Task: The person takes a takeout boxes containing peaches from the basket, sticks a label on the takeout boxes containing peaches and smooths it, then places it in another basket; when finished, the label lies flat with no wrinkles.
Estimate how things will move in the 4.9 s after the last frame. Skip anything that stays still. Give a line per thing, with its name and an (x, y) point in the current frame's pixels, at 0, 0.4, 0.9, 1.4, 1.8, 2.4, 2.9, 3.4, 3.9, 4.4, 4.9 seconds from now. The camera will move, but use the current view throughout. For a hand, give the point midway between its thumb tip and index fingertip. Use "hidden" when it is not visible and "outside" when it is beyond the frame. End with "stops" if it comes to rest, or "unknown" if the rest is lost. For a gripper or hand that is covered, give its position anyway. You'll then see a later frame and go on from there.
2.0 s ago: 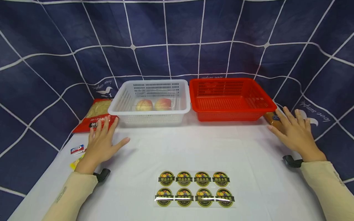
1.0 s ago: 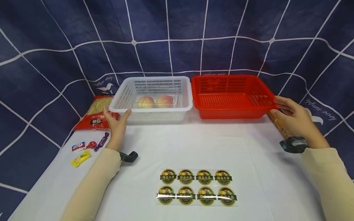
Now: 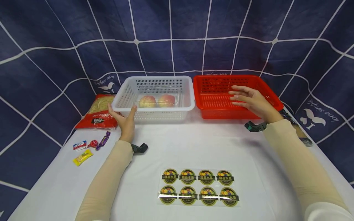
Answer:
clear takeout box with two peaches: (159, 98) (159, 98) (159, 98) (159, 98) (159, 98) (159, 98) (157, 98) (155, 97) (156, 94) (161, 92) (171, 87)
right hand: (232, 91) (216, 90) (199, 86) (186, 85) (177, 85) (172, 89) (170, 95) (167, 95) (170, 84) (173, 74) (187, 65)

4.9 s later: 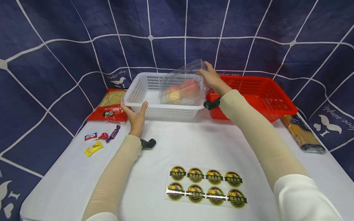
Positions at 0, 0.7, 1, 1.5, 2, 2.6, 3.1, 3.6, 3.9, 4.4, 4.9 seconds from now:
clear takeout box with two peaches: (183, 85) (199, 84) (204, 89) (214, 105) (216, 128) (209, 136) (210, 132) stops
left hand: (129, 98) (129, 98) (129, 98) (130, 99) (129, 99) (130, 99) (129, 98) (131, 94) (141, 91) (171, 116) (169, 164)
right hand: (200, 64) (223, 70) (230, 75) (239, 90) (242, 113) (233, 127) (233, 122) (236, 120) (235, 122) (229, 132) (199, 165)

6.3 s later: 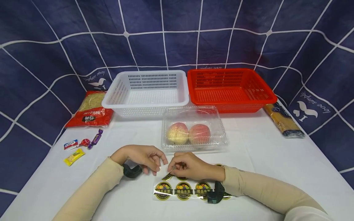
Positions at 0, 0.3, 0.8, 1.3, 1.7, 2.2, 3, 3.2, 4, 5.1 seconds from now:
round black and gold fruit label: (168, 176) (170, 177) (175, 173) (188, 135) (192, 116) (193, 117) (193, 120) stops
left hand: (159, 172) (157, 170) (155, 155) (158, 131) (162, 122) stops
right hand: (167, 175) (169, 177) (172, 171) (183, 133) (190, 114) (190, 113) (190, 117) (190, 118) (210, 107) (278, 93)

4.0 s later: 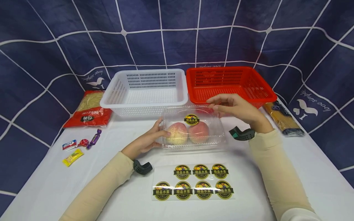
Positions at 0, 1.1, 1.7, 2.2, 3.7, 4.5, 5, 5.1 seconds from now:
clear takeout box with two peaches: (193, 128) (193, 129) (192, 130) (194, 130) (230, 79) (229, 87) stops
round black and gold fruit label: (191, 120) (191, 122) (192, 124) (194, 122) (229, 69) (228, 82) (226, 84) (226, 84)
left hand: (163, 126) (162, 124) (161, 125) (159, 122) (201, 71) (206, 80) (206, 84) (207, 85)
right hand: (209, 106) (278, 91) (272, 93) stops

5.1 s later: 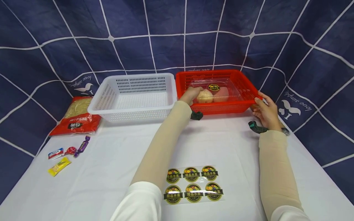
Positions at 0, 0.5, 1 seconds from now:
left hand: (196, 88) (197, 81) (178, 89)

